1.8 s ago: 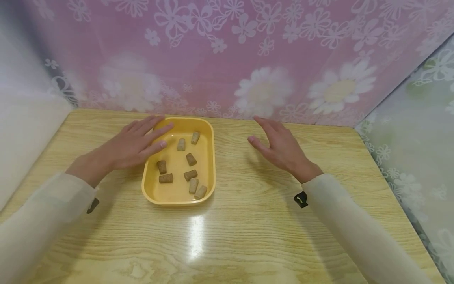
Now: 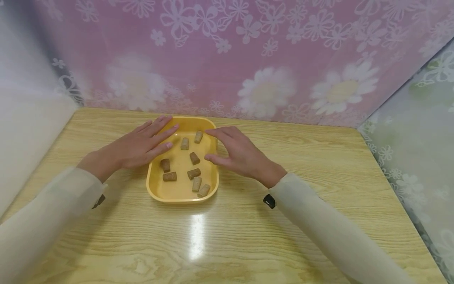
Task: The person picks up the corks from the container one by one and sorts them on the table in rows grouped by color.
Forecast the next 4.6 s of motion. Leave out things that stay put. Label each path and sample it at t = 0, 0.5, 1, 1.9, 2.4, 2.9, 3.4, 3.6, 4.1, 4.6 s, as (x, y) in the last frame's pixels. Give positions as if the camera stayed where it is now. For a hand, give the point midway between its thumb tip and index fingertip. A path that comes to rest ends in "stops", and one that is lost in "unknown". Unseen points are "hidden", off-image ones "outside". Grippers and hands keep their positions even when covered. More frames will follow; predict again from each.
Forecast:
dark brown cork: (194, 159) (194, 159) (194, 159) (194, 158) (194, 160) (194, 159) (193, 156) (195, 153) (204, 148) (215, 142)
right hand: (210, 145) (202, 150) (198, 155) (202, 162) (201, 162) (200, 162) (197, 157) (199, 154) (207, 149) (220, 145)

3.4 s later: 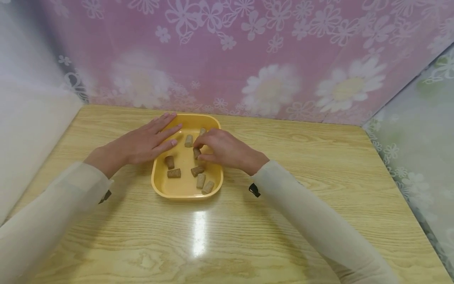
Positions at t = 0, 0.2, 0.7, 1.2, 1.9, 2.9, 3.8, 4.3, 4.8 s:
dark brown cork: (197, 154) (200, 151) (208, 146) (220, 140) (234, 140) (246, 147) (246, 156) stops
right hand: (201, 155) (203, 152) (211, 146) (224, 142) (238, 142) (251, 148) (251, 156) stops

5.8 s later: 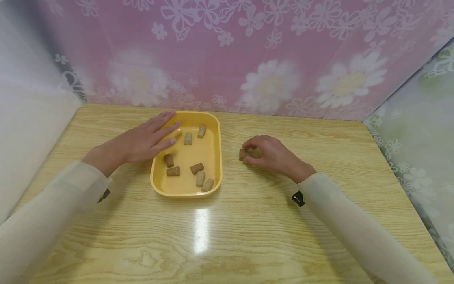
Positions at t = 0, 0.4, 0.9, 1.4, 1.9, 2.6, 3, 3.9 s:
right hand: (248, 154) (247, 147) (235, 137) (222, 141) (217, 145) (205, 153) (200, 158) (199, 168)

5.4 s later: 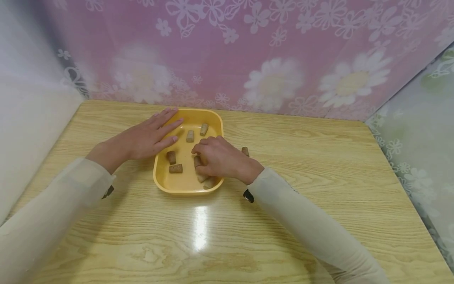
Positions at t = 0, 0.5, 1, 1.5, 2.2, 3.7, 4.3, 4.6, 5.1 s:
dark brown cork: (197, 163) (198, 163) (196, 162) (199, 154) (213, 145) (251, 140) (257, 144) (257, 148) (257, 152)
right hand: (202, 161) (205, 166) (201, 165) (203, 156) (216, 148) (254, 141) (261, 146) (261, 148) (260, 153)

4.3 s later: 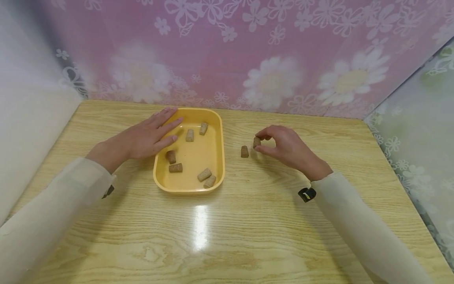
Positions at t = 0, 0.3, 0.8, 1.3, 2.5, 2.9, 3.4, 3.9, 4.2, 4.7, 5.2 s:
right hand: (260, 144) (261, 147) (260, 151) (259, 153) (260, 153) (260, 152) (257, 145) (245, 141) (237, 139) (220, 141) (205, 148)

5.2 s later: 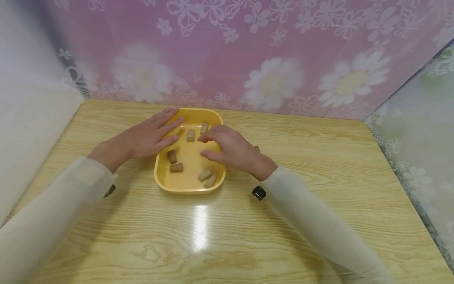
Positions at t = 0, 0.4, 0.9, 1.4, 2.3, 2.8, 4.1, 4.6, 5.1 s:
dark brown cork: (177, 167) (177, 167) (177, 167) (177, 167) (175, 171) (176, 174) (184, 169) (192, 165) (201, 160)
right hand: (206, 148) (196, 156) (189, 162) (184, 163) (179, 170) (180, 173) (190, 170) (197, 166) (206, 160)

